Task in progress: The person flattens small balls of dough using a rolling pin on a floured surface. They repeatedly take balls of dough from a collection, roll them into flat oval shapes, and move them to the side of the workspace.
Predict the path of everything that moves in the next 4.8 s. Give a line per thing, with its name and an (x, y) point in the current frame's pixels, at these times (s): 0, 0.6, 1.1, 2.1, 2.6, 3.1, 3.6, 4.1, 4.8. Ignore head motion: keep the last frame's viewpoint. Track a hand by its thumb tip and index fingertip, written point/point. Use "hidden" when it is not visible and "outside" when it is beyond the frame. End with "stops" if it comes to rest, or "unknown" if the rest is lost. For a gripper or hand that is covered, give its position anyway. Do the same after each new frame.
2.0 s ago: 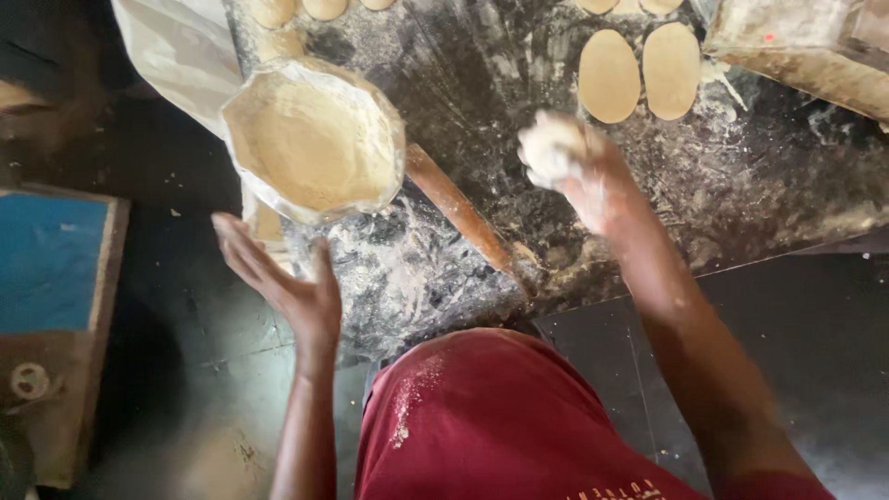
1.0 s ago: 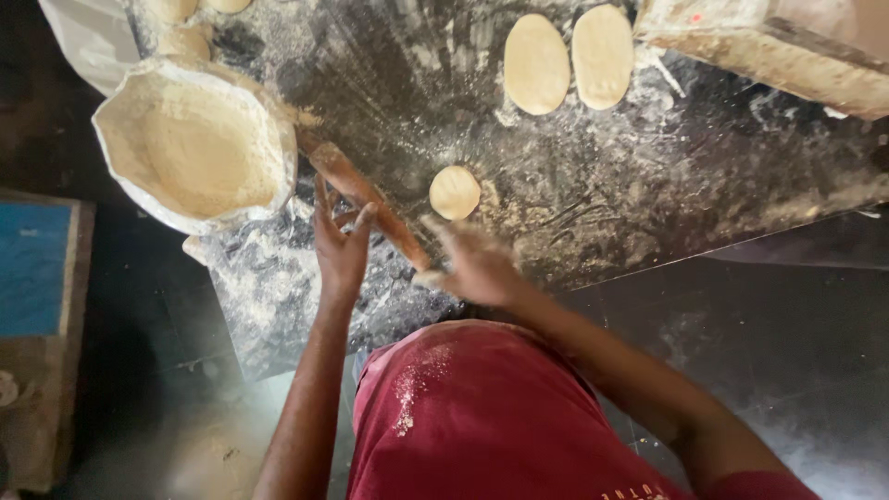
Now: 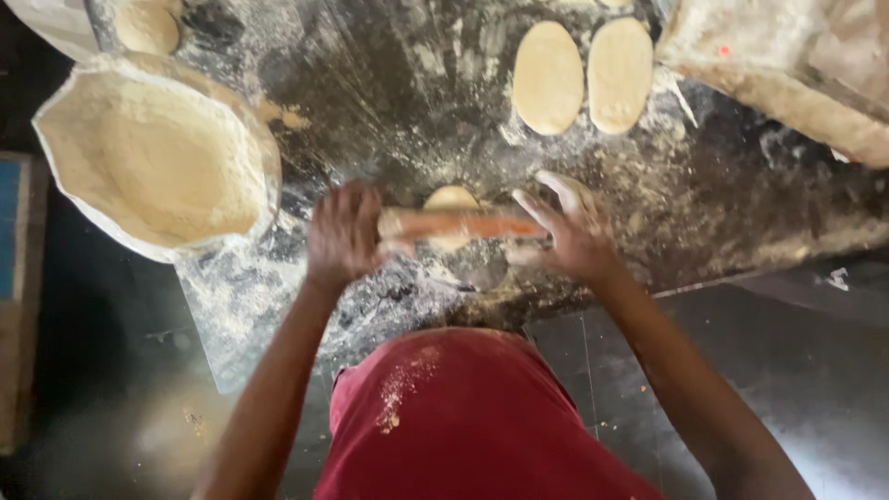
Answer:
wooden rolling pin: (458, 225) (467, 202) (468, 158) (617, 160) (648, 135) (543, 161) (461, 220) (484, 215) (478, 213)
piece of pale dough: (451, 217) (453, 195) (458, 195) (453, 231) (449, 30) (461, 231) (455, 221) (460, 213) (454, 217)
left hand: (413, 245)/(376, 180) (423, 199)/(373, 120) (413, 93)/(360, 38) (458, 233)/(446, 192) (456, 60)/(463, 52) (482, 300)/(481, 237) (457, 274)/(439, 249) (423, 200)/(383, 127) (419, 197)/(365, 128)
right hand: (515, 264)/(524, 198) (525, 202)/(546, 135) (543, 114)/(579, 55) (603, 235)/(634, 212) (615, 227)/(631, 211) (556, 244)/(581, 219) (542, 251)/(549, 206) (548, 213)/(582, 146) (543, 205)/(565, 150)

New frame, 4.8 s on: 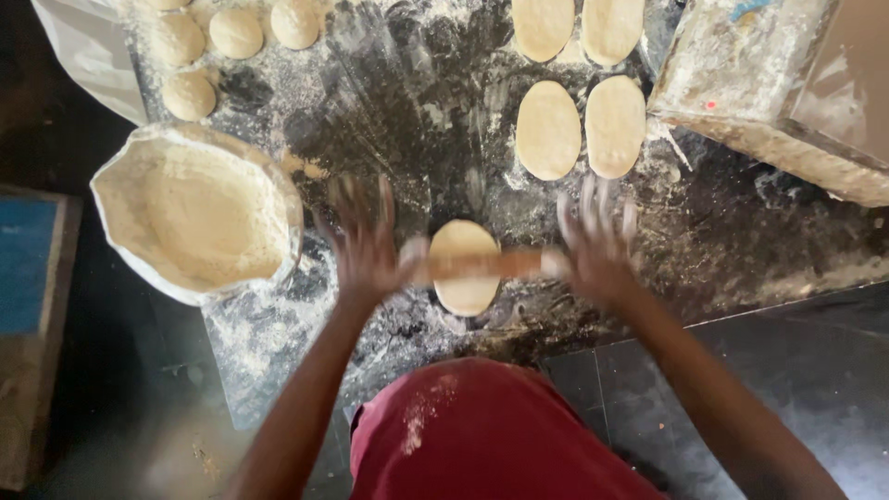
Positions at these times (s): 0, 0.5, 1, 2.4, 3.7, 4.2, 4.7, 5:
wooden rolling pin: (486, 265) (486, 339) (486, 231) (453, 363) stops
piece of pale dough: (464, 267) (465, 284) (472, 265) (452, 290) (460, 290) (461, 292) (453, 291) (458, 299)
left hand: (429, 249)/(379, 184) (426, 342)/(391, 276) (419, 160)/(363, 116) (396, 359)/(365, 315) (467, 299)/(467, 238) (482, 325)/(466, 227) (438, 337)/(416, 239) (419, 330)/(409, 241)
right hand: (550, 254)/(570, 200) (538, 348)/(565, 274) (552, 187)/(593, 132) (501, 374)/(516, 329) (513, 284)/(510, 249) (517, 283)/(512, 243) (458, 270)/(451, 234) (456, 288)/(436, 264)

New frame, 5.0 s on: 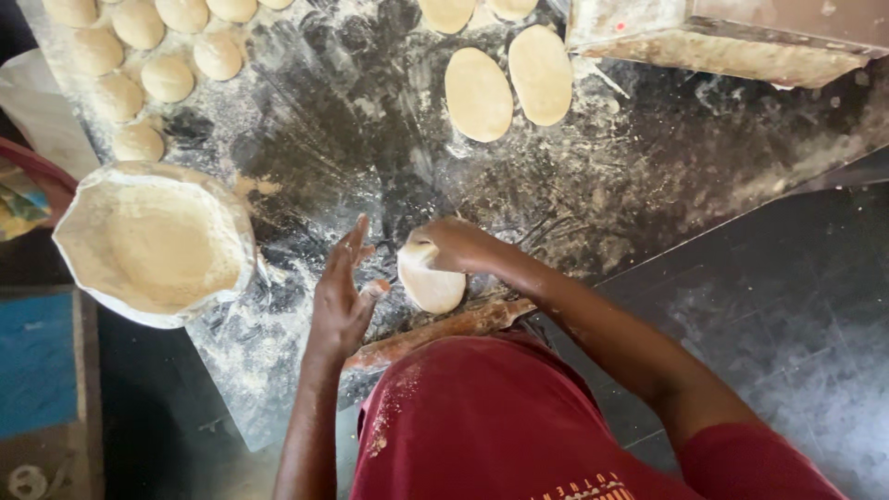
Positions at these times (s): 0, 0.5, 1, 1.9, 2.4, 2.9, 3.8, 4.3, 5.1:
piece of pale dough: (432, 274) (567, 145) (565, 178) (568, 175) (547, 176) stops
piece of pale dough: hidden hidden hidden hidden hidden hidden (239, 71) (168, 217) (204, 235)
left hand: (380, 288)/(361, 220) (413, 257)/(395, 193) (425, 262)/(401, 192) (423, 271)/(396, 207) (449, 271)/(424, 207) (440, 290)/(426, 246) (295, 322)/(247, 323) (302, 318)/(245, 309) (296, 314)/(235, 307)
right hand: (427, 264)/(403, 247) (577, 186)/(567, 171) (543, 256)/(569, 200) (553, 200)/(575, 145) (609, 203)/(610, 197) (494, 224)/(492, 188) (246, 97)/(206, 45) (176, 246)/(130, 220) (216, 257)/(177, 237)

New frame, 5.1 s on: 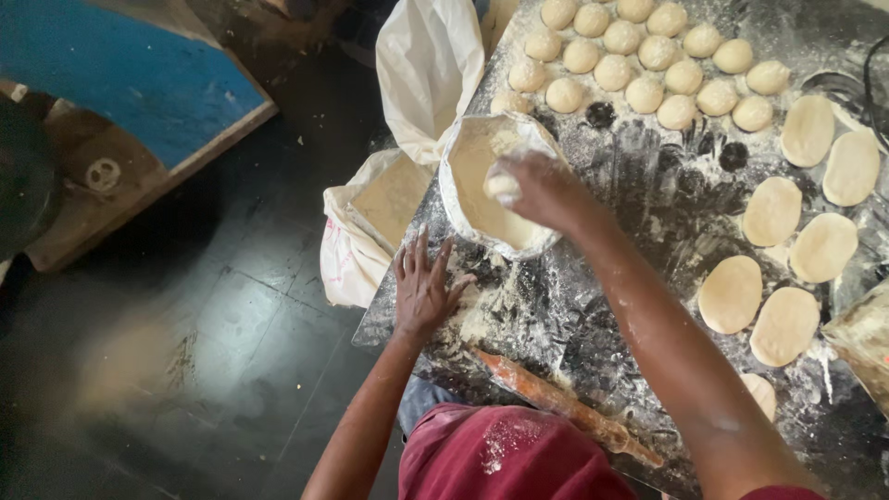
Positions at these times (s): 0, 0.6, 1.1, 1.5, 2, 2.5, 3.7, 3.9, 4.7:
wooden rolling pin: (563, 404) (563, 404) (563, 404) (563, 404) (563, 404) (563, 404) (563, 404) (541, 405) (621, 343)
piece of pale dough: (503, 185) (503, 182) (494, 190) (495, 186) (497, 190) (613, 315) (593, 323) (593, 323) (594, 330)
left hand: (471, 282)/(447, 235) (470, 277)/(448, 232) (467, 281)/(448, 237) (469, 277)/(450, 233) (473, 277)/(457, 234) (466, 275)/(453, 236) (537, 329)/(535, 305) (486, 362)/(468, 354) (577, 311)/(580, 250)
right hand: (502, 206)/(494, 171) (508, 209)/(496, 182) (505, 203)/(487, 152) (520, 198)/(492, 189) (502, 200)/(506, 165) (624, 326)/(622, 291) (631, 389)/(629, 367) (595, 466)/(605, 417) (650, 380)/(696, 338)

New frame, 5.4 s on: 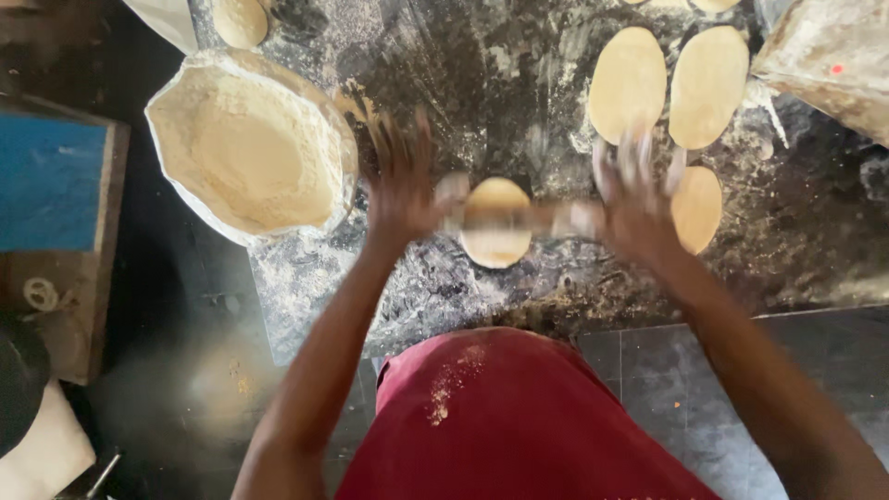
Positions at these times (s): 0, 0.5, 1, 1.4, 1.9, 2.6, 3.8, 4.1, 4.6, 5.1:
wooden rolling pin: (517, 217) (507, 298) (510, 208) (505, 285) (721, 151) (750, 118) (544, 185) (548, 181) (527, 243) (531, 159)
piece of pale dough: (496, 222) (489, 247) (488, 220) (485, 248) (493, 253) outside (502, 244) (502, 244) (512, 226) (515, 197)
left hand: (467, 186)/(416, 114) (457, 303)/(416, 230) (450, 134)/(385, 69) (448, 288)/(401, 210) (491, 248)/(484, 205) outside (487, 269)/(438, 209) (498, 226)/(451, 170) (472, 234)/(435, 152) (481, 86)/(428, 22)
right hand: (573, 212)/(598, 149) (557, 320)/(577, 251) (581, 159)/(612, 104) (558, 296)/(571, 253) (640, 245)/(659, 236) (649, 235)/(659, 224) (573, 254)/(594, 226) (575, 255)/(597, 232) (571, 266)/(605, 190) (616, 117)/(655, 63)

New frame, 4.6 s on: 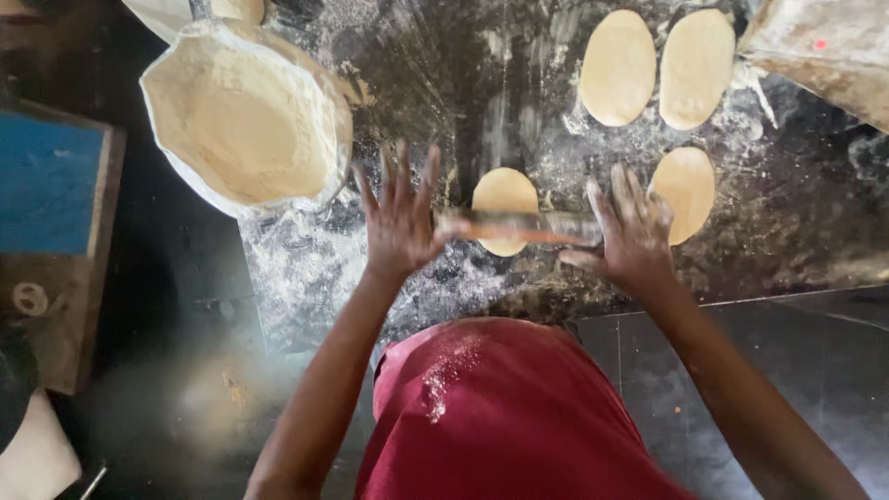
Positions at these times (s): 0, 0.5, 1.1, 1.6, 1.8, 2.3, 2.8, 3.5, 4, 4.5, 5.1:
wooden rolling pin: (521, 228) (525, 157) (516, 185) (510, 298) (516, 225) (521, 269) (524, 145) (678, 133) (675, 141) (672, 138) (517, 165)
piece of pale dough: (506, 211) (509, 190) (506, 203) (509, 237) (506, 220) (517, 227) (508, 219) (519, 223) (513, 214) (515, 77) (495, 180)
left hand: (468, 222)/(433, 144) (476, 87)/(427, 31) (465, 130)/(414, 72) (463, 306)/(430, 233) (465, 207)/(420, 136) (467, 249)/(428, 185) (465, 74)/(420, 20) (527, 215)/(534, 160) (529, 187)/(530, 162) (510, 122)/(504, 130) (503, 255)/(492, 194)
right hand: (564, 255)/(594, 183) (602, 117)/(637, 68) (596, 154)/(622, 103) (568, 319)/(596, 268) (596, 213)/(610, 168) (571, 286)/(609, 230) (600, 93)/(638, 41) (672, 205)/(713, 192) (653, 220)/(700, 195) (654, 217)/(694, 203) (580, 216)/(602, 180)

